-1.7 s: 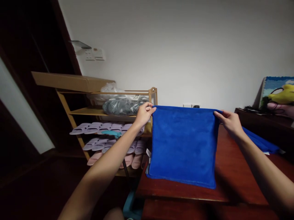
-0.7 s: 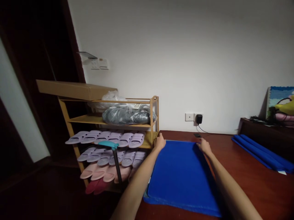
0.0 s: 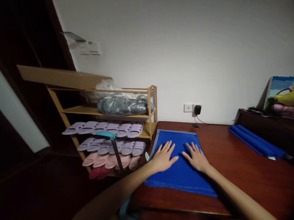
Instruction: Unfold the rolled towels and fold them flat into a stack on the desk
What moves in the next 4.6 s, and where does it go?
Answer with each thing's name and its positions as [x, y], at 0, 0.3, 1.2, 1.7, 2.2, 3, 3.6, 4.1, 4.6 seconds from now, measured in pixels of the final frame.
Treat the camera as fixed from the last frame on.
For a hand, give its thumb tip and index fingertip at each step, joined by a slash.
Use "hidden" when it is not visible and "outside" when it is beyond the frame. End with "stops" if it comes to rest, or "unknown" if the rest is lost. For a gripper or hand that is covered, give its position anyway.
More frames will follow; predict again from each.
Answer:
blue towel: [180, 160] [178, 158] [178, 139] [178, 135] stops
blue towel: [258, 140] [258, 140] [258, 140] [258, 140] [258, 140] [264, 149] [258, 161] [259, 158] [278, 158]
rolled blue towel: [251, 142] [251, 142] [251, 142] [251, 142] [251, 142] [251, 148] [241, 158] stops
left hand: [176, 155]/[174, 143] [176, 163]/[174, 150] [175, 148]/[174, 139] unknown
right hand: [184, 151]/[187, 143] [184, 158]/[186, 147] [182, 148]/[183, 139] [194, 144]/[193, 137] [252, 150]/[261, 147] [258, 161]/[260, 154] [249, 156]/[253, 155] [260, 164]/[268, 164] [271, 151]/[275, 154]

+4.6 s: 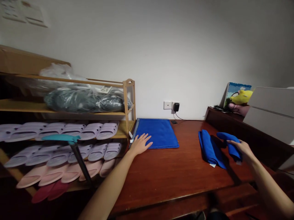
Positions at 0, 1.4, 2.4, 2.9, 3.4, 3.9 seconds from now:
blue towel: [231, 144] [183, 173] [177, 185] [174, 152] [168, 165] [164, 164]
rolled blue towel: [210, 149] [215, 136] [219, 139] stops
left hand: [151, 143]/[151, 137] [175, 190]/[181, 167] [153, 169]/[152, 163] [160, 137]/[166, 134] [146, 145]/[149, 143] [153, 181]/[156, 166]
right hand: [227, 140]/[230, 141] [211, 143]/[214, 140] [193, 186]/[193, 177] [187, 181]/[177, 169] [162, 213]/[159, 199] [159, 174]/[158, 173]

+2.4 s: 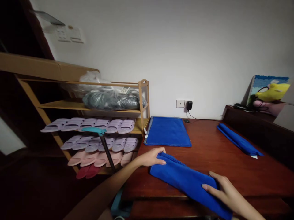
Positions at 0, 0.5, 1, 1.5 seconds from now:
blue towel: [188, 182] [186, 149] [178, 161] [176, 160]
left hand: [165, 163]/[164, 157] [172, 134]/[178, 132] [158, 140]/[161, 139] [165, 174]/[168, 161]
right hand: [206, 186]/[206, 177] [199, 180]/[189, 167] [173, 205]/[170, 192] [171, 168]/[170, 168]

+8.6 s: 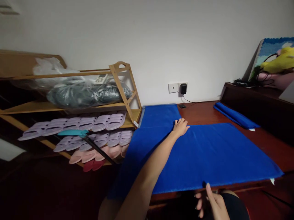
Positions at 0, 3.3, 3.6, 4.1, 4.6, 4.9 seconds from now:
blue towel: [195, 156] [169, 191] [167, 180] [169, 164] [170, 165] [169, 170]
left hand: [189, 127]/[188, 124] [51, 115]/[69, 119] [106, 131]/[112, 132] [140, 127]/[139, 130] [141, 131]/[142, 131] [139, 139]/[142, 138]
right hand: [204, 185]/[196, 202] [282, 107]/[278, 101] [222, 123]/[222, 120] [184, 121]/[186, 124] [184, 127]/[187, 129] [189, 135]/[192, 136]

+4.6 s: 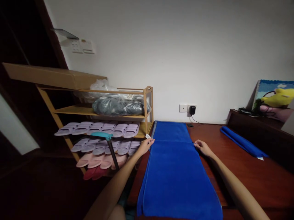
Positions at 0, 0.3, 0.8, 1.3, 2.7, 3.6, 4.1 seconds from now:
blue towel: [178, 179] [179, 183] [182, 187] [184, 181] [181, 148] [175, 155] [174, 155]
left hand: [155, 141]/[155, 142] [154, 148]/[155, 148] [151, 159]/[153, 161] [147, 146]/[146, 147] [149, 108]/[148, 111] [164, 132]/[161, 126] [169, 137]/[167, 131]
right hand: [193, 143]/[195, 146] [199, 151]/[200, 153] [211, 164]/[212, 166] [231, 157]/[229, 158] [224, 115]/[224, 113] [182, 133]/[185, 129] [179, 137]/[182, 132]

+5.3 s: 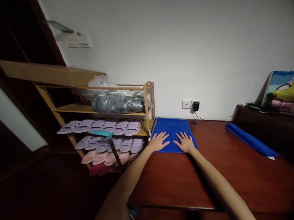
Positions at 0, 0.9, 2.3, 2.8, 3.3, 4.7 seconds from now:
rolled blue towel: [251, 140] [251, 140] [230, 182] [219, 194] [201, 182] [191, 177]
left hand: [169, 144]/[169, 136] [170, 141]/[170, 134] [197, 162]/[199, 162] [209, 200]/[206, 168] [171, 188]/[184, 171] [185, 133]/[183, 134]
right hand: [175, 142]/[177, 135] [257, 153]/[265, 149] [211, 212]/[215, 199] [220, 208]/[211, 191] [229, 183]/[211, 163] [205, 205]/[202, 196]

